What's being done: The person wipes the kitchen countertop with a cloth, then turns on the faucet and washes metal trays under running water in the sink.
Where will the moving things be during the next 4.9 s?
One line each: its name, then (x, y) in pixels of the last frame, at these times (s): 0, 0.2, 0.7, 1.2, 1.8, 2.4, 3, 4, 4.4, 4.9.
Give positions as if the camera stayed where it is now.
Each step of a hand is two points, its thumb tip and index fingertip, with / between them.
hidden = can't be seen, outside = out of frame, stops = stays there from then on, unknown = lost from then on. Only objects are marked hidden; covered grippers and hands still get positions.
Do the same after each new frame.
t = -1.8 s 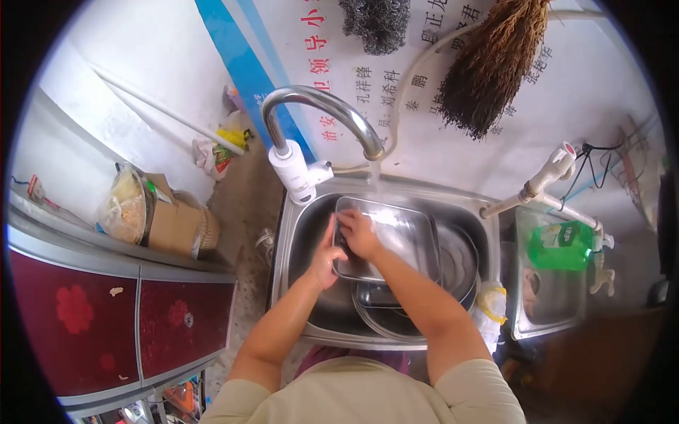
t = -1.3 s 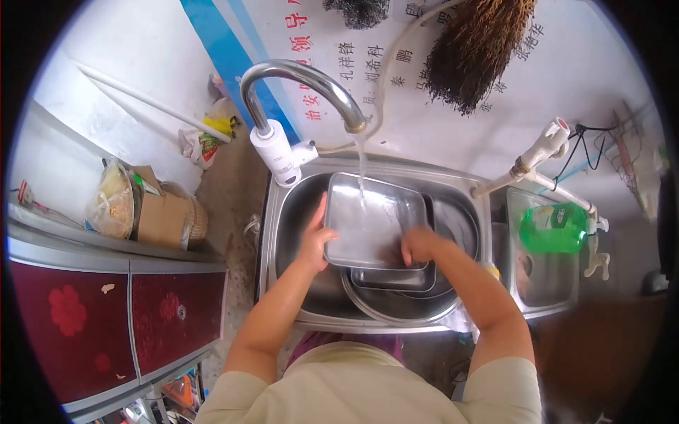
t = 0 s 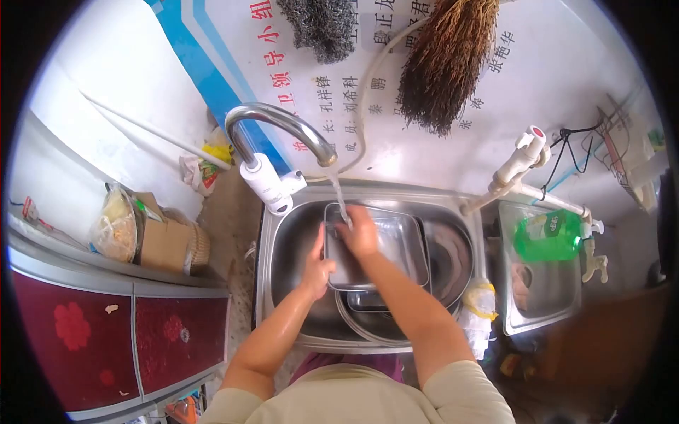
rectangular steel tray: (376, 248) (372, 249) (368, 251) (359, 248) (364, 240) (355, 218) (352, 217) (349, 220) stops
steel wool scrubber: (347, 223) (350, 216) (381, 224) (385, 234) (414, 222) (413, 224) (404, 225) (398, 231) (403, 230) (408, 231)
left hand: (333, 269)/(324, 227) (329, 271)/(319, 230) (329, 273)/(321, 231) (320, 276)/(307, 228) (323, 272)/(316, 224) (334, 259)/(325, 232) (353, 277)/(352, 250) (345, 275)/(344, 248) (341, 273)/(342, 248) (339, 277)/(342, 255)
right hand: (343, 223)/(349, 210) (344, 221)/(350, 213) (373, 222)/(382, 216) (379, 235)/(384, 221) (419, 215)/(428, 209) (411, 224)/(419, 223) (404, 222)/(412, 225) (396, 235)/(399, 227) (405, 229)/(407, 228) (408, 230)/(416, 232)

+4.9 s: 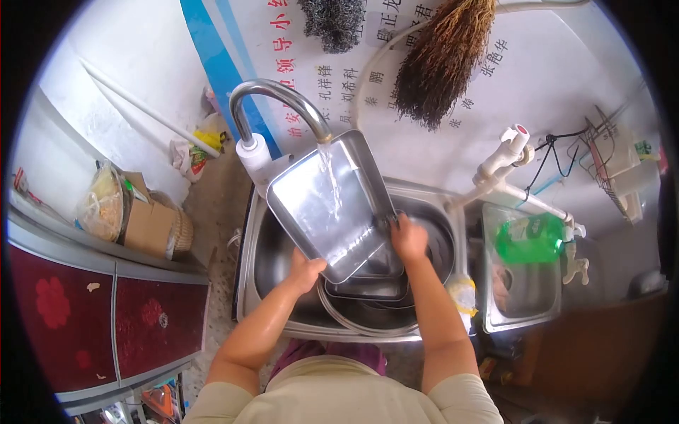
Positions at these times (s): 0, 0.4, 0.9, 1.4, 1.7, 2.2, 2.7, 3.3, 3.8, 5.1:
rectangular steel tray: (331, 206) (330, 206) (332, 203) (335, 204) (335, 205) (339, 196) (346, 198) (343, 205) (336, 200) (355, 207)
steel wool scrubber: (393, 223) (391, 226) (388, 226) (386, 215) (374, 237) (383, 227) (388, 218) (381, 222) (387, 225) (361, 227)
left hand: (323, 262)/(327, 241) (324, 262)/(327, 241) (325, 265)/(327, 235) (330, 262)/(331, 239) (330, 261)/(334, 239) (338, 259)/(339, 232) (336, 240)/(344, 237) (332, 247)/(340, 245) (331, 245)/(336, 232) (330, 244)/(328, 234)
right hand: (392, 221)/(401, 224) (389, 228)/(390, 218) (385, 224)/(387, 222) (387, 216)/(393, 216) (371, 231)/(376, 225) (380, 229)/(382, 225) (391, 226)/(392, 218) (381, 221)/(387, 216) (392, 220)/(391, 206) (362, 221)/(359, 221)

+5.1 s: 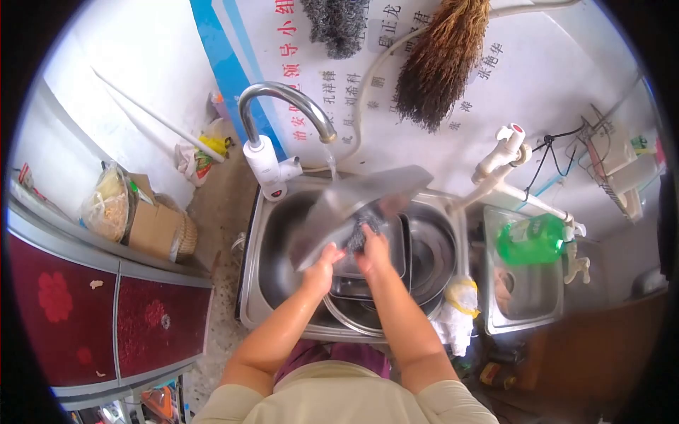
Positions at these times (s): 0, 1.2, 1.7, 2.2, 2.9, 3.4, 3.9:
rectangular steel tray: (358, 209) (357, 212) (351, 211) (356, 189) (353, 186) (357, 190) (364, 190)
steel wool scrubber: (364, 229) (377, 224) (407, 208) (353, 248) (365, 230) (367, 233) (374, 222)
left hand: (333, 244)/(332, 235) (335, 251)/(339, 249) (319, 254)/(317, 238) (330, 247)/(325, 226) (331, 249)/(326, 233) (332, 246)/(332, 230) (330, 249)/(326, 231)
right hand: (365, 222)/(362, 223) (375, 222)/(378, 223) (399, 212)/(402, 205) (344, 250)/(349, 239) (363, 225)/(371, 221) (359, 231)/(364, 222) (372, 221)/(382, 220)

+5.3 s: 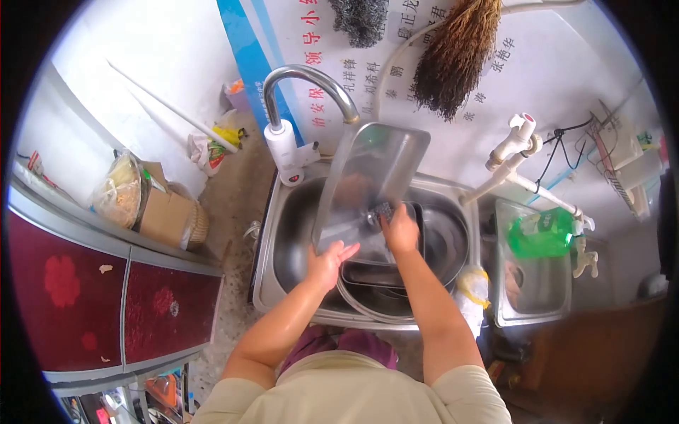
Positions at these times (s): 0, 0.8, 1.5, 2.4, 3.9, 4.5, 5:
rectangular steel tray: (370, 182) (356, 172) (386, 192) (376, 242) (490, 268) stops
rectangular steel tray: (366, 242) (366, 242) (366, 242) (366, 242) (366, 242) (366, 227) (364, 225)
steel wool scrubber: (384, 213) hidden hidden hidden (410, 219) (387, 213) (331, 227)
left hand: (340, 244)/(329, 234) (351, 228)/(351, 225) (339, 233)/(345, 221) (329, 274)/(340, 264) (452, 283)/(448, 284) (329, 232)/(324, 226) (322, 217)/(324, 220)
right hand: (381, 214)/(398, 206) (400, 228)/(404, 208) (424, 242)/(421, 243) (418, 276)/(414, 280) (526, 295)/(529, 291) (378, 233)/(375, 214) (329, 232)/(323, 218)

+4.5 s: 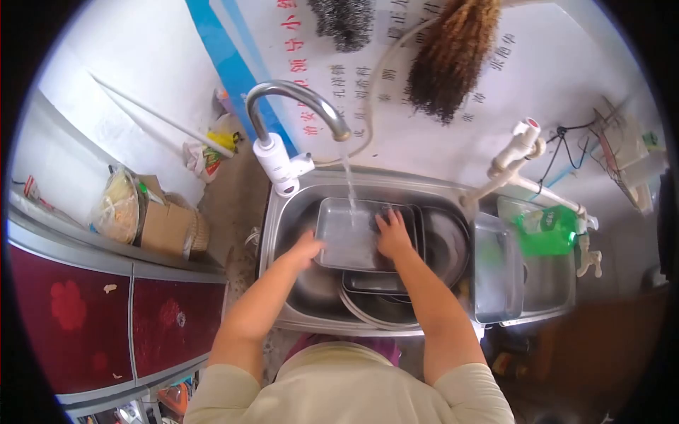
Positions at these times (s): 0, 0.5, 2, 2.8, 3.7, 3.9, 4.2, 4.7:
rectangular steel tray: (365, 234) (367, 235) (377, 247) (375, 252) (371, 247) (374, 248) stops
steel wool scrubber: (386, 217) (330, 236) (362, 190) (341, 196) (380, 201) (352, 206) (354, 195) (382, 199)
left hand: (328, 240)/(323, 233) (321, 226)/(323, 227) (337, 246)/(341, 201) (344, 232)/(335, 201) (340, 235)/(338, 193) (346, 236)/(343, 193) (342, 238)/(335, 194) (342, 243)/(329, 205)
right hand: (378, 237)/(374, 218) (328, 241)/(322, 227) (358, 195)/(368, 188) (348, 198)/(346, 187) (362, 208)/(389, 190) (351, 218)/(363, 198) (349, 208)/(363, 192) (378, 200)/(391, 196)

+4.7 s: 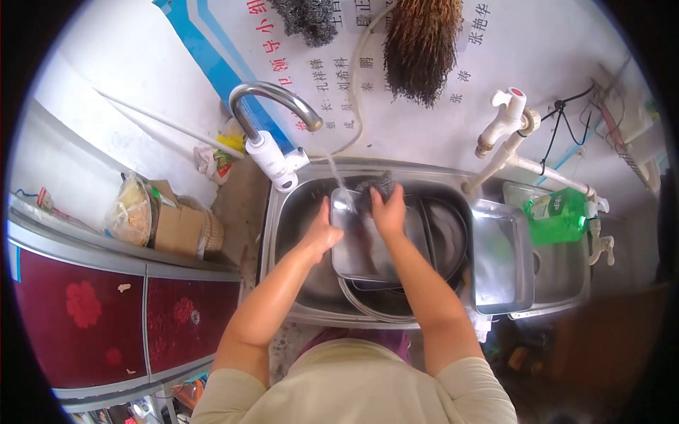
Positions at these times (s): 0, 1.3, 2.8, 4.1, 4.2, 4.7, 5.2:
rectangular steel tray: (378, 235) (383, 228) (385, 225) (379, 197) (378, 196) (381, 198) (374, 179)
steel wool scrubber: (378, 189) (341, 197) (360, 242) (375, 249) (377, 246) (371, 244) (391, 219)
left hand: (338, 235)/(326, 198) (341, 239)/(329, 188) (339, 218)/(338, 186) (336, 217)/(330, 192) (337, 218)/(330, 194) (338, 218)/(333, 206) (345, 224)/(339, 213)
right hand: (374, 190)/(388, 186) (337, 207)/(337, 199) (363, 259)/(356, 254) (383, 244)/(384, 245) (376, 246)/(377, 244) (356, 253)/(361, 249) (377, 239)/(389, 233)

